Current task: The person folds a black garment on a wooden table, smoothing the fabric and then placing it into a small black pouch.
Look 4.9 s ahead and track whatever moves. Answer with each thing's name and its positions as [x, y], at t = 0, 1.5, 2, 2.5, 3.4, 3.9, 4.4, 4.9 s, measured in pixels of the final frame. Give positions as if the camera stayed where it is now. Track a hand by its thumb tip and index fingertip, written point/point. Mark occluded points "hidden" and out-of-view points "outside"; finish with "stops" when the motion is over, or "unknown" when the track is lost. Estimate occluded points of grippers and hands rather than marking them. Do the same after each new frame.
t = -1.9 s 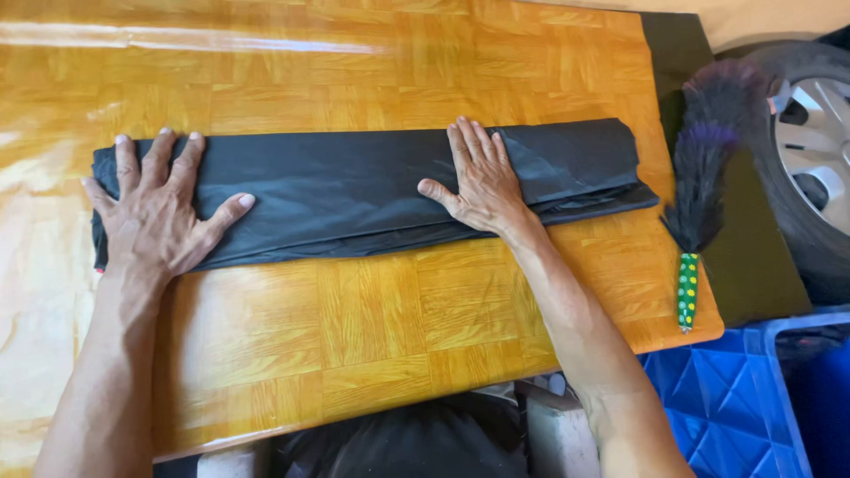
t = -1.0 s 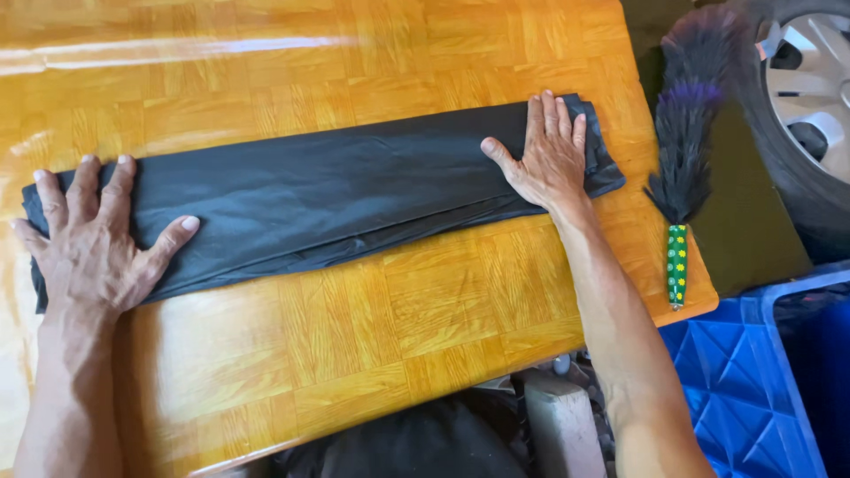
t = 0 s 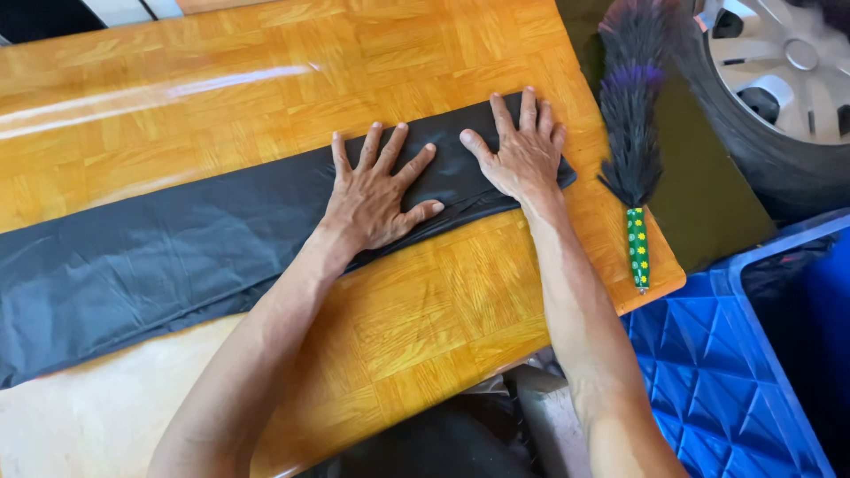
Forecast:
left hand: [442, 207]/[433, 150] [280, 240]/[248, 187] [215, 244]/[175, 195] [139, 262]/[108, 219] [60, 263]/outside [123, 262]/[49, 207] [139, 255]/[88, 209] [320, 217]/[301, 167]
right hand: [467, 134]/[499, 96] [355, 201]/[376, 141] [233, 232]/[231, 175] [141, 266]/[129, 215] [121, 320]/[116, 220] [133, 314]/[118, 220] [295, 233]/[303, 154] [334, 209]/[354, 141]

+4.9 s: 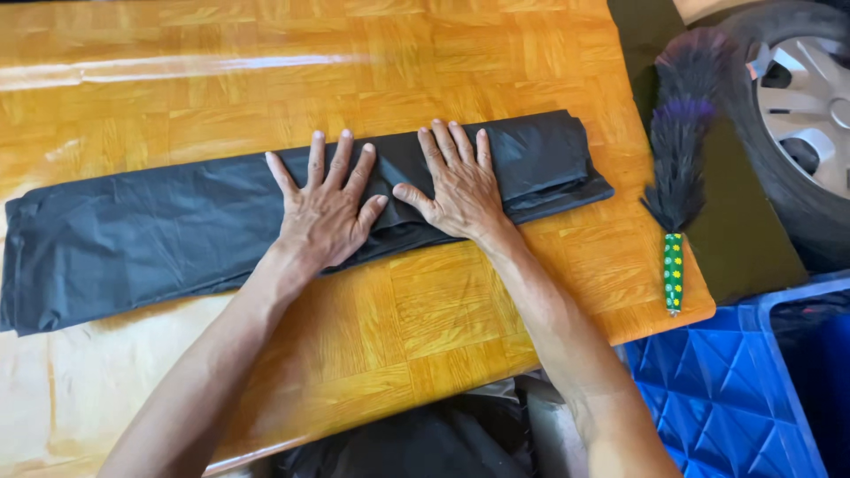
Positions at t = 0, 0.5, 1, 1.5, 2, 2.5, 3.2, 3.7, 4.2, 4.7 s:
long folded black garment: [305, 216] [305, 216] [305, 216] [331, 212] [327, 210] [330, 214] [314, 221] stops
left hand: [384, 196]/[372, 147] [394, 204]/[381, 153] [499, 185]/[490, 142] [495, 185]/[489, 137] [496, 187]/[495, 138] [513, 240]/[512, 169] [504, 248]/[503, 180] [460, 197]/[451, 147] [459, 201]/[459, 157] [456, 203]/[458, 156]
right hand: [396, 191]/[422, 131] [498, 150]/[525, 116] [500, 150]/[526, 114] [583, 145]/[579, 161] [644, 146]/[617, 152] [536, 175]/[557, 161] [485, 145]/[482, 120] [458, 168]/[470, 124] [489, 147]/[537, 121] [437, 177]/[478, 122]

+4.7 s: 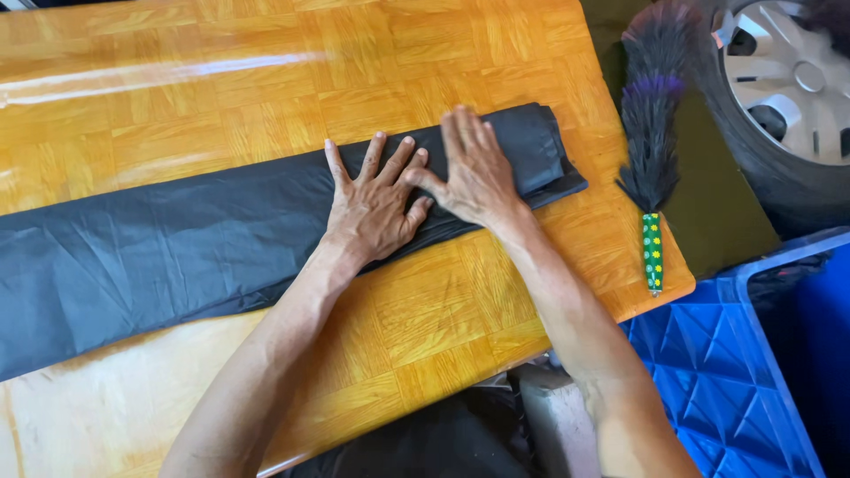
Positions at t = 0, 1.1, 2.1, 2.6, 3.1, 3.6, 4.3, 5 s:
left hand: [426, 202]/[425, 153] [358, 206]/[321, 158] [285, 216]/[244, 173] [260, 218]/[189, 173] [405, 191]/[400, 149] [449, 202]/[448, 176] [466, 199]/[466, 152] [464, 202]/[465, 154]
right hand: [405, 176]/[443, 115] [371, 179]/[377, 134] [367, 204]/[380, 142] [367, 204]/[380, 143] [401, 194]/[397, 138] [452, 177]/[452, 134] [531, 167]/[523, 166] [483, 189]/[487, 176]

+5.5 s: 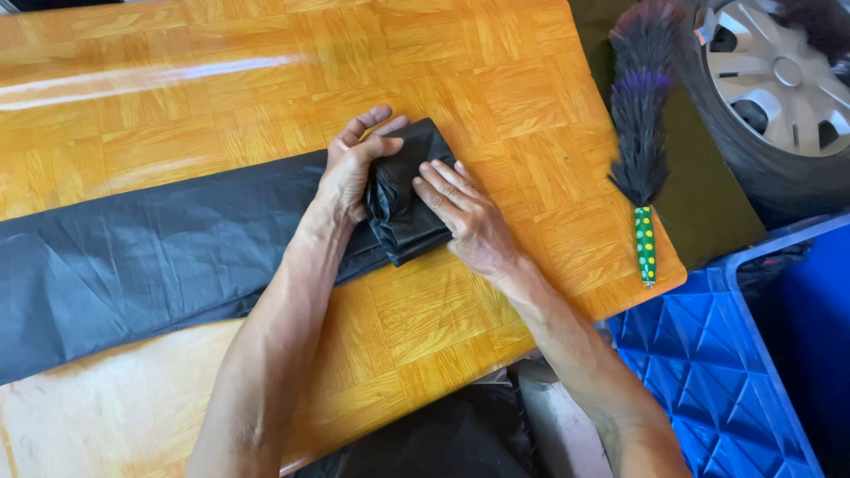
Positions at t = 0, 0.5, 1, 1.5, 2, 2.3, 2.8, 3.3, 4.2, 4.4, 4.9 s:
long folded black garment: [246, 242] [238, 240] [218, 245] [199, 251] [193, 251] [202, 250] [203, 250] [193, 266] stops
left hand: [398, 143]/[388, 111] [383, 148]/[385, 116] [387, 123]/[362, 102] [347, 164]/[342, 138] [350, 165]/[344, 136] [345, 164]/[340, 136] [307, 158]/[305, 120] [330, 223]/[307, 162] [351, 202]/[352, 175] [351, 188]/[347, 168] [359, 199]/[346, 161]
right hand: [452, 217]/[413, 178] [433, 238]/[405, 183] [379, 184]/[388, 136] [365, 192]/[382, 137] [367, 192]/[386, 138] [366, 193]/[388, 140] [349, 199]/[373, 140] [352, 195]/[363, 135] [349, 206]/[334, 149] [358, 205]/[352, 135] [369, 211]/[382, 139]

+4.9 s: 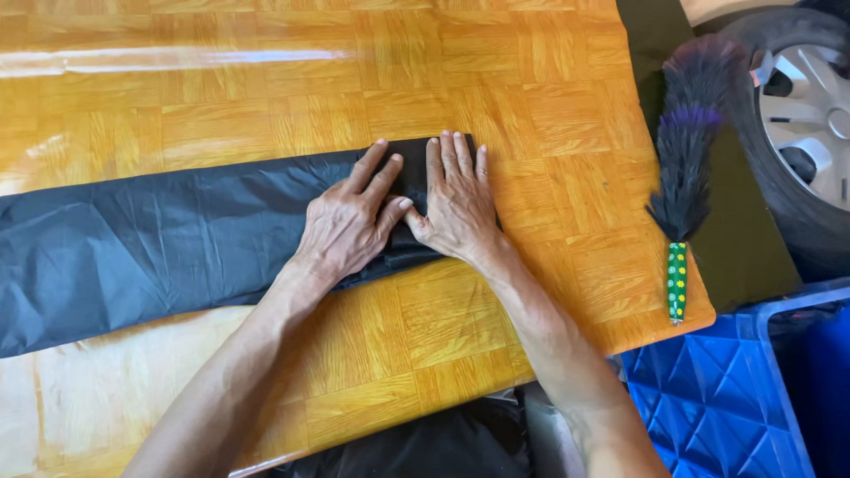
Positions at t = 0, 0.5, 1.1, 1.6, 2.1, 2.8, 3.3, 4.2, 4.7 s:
small black pouch with red trim: hidden hidden hidden hidden hidden outside outside outside [326, 63]
left hand: [405, 199]/[397, 160] [405, 201]/[393, 162] [403, 212]/[404, 166] [308, 172]/[298, 142] outside outside outside outside [368, 83]/[370, 67]
right hand: [409, 212]/[431, 143] [411, 213]/[415, 140] [374, 184]/[376, 143] [332, 228]/[351, 167] [341, 225]/[362, 165] [344, 227]/[366, 166] [343, 223]/[366, 162] [346, 223]/[368, 163] [350, 222]/[374, 162]

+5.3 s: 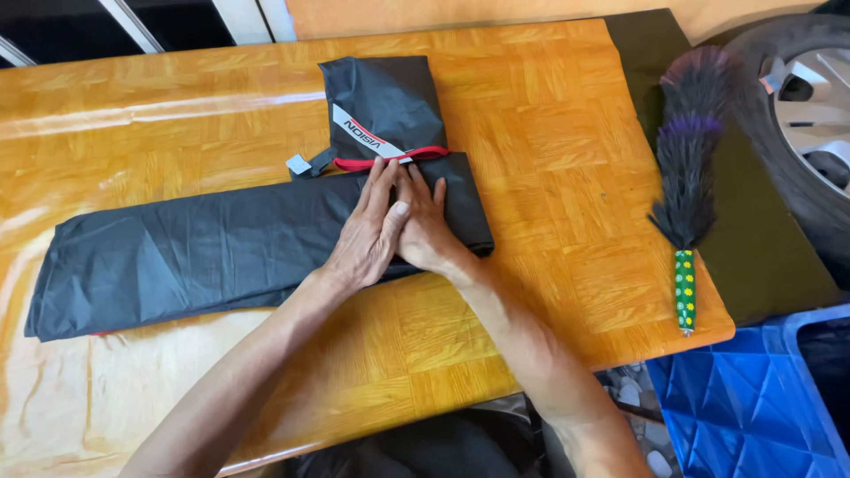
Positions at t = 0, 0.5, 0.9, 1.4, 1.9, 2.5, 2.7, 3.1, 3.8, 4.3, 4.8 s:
small black pouch with red trim: [385, 112] [385, 112] [370, 110] [404, 101] [402, 103] [395, 107] [394, 107] [392, 105] [379, 105] [372, 107] [383, 108]
left hand: [405, 201]/[397, 157] [416, 232]/[404, 197] [409, 234]/[393, 176] [411, 235]/[396, 179] [414, 235]/[399, 186] [414, 232]/[399, 190] [414, 232]/[400, 190] [411, 230]/[400, 186] [413, 230]/[400, 187] [407, 229]/[395, 185] [401, 219]/[351, 152]
right hand: [386, 218]/[392, 169] [439, 169]/[460, 138] [428, 137]/[445, 131] [458, 111]/[476, 106] [445, 123]/[473, 116] [447, 131]/[462, 127] [447, 131]/[461, 127] [442, 120]/[465, 120] [358, 78]/[357, 52] [306, 103]/[321, 84] [323, 90]/[330, 98]

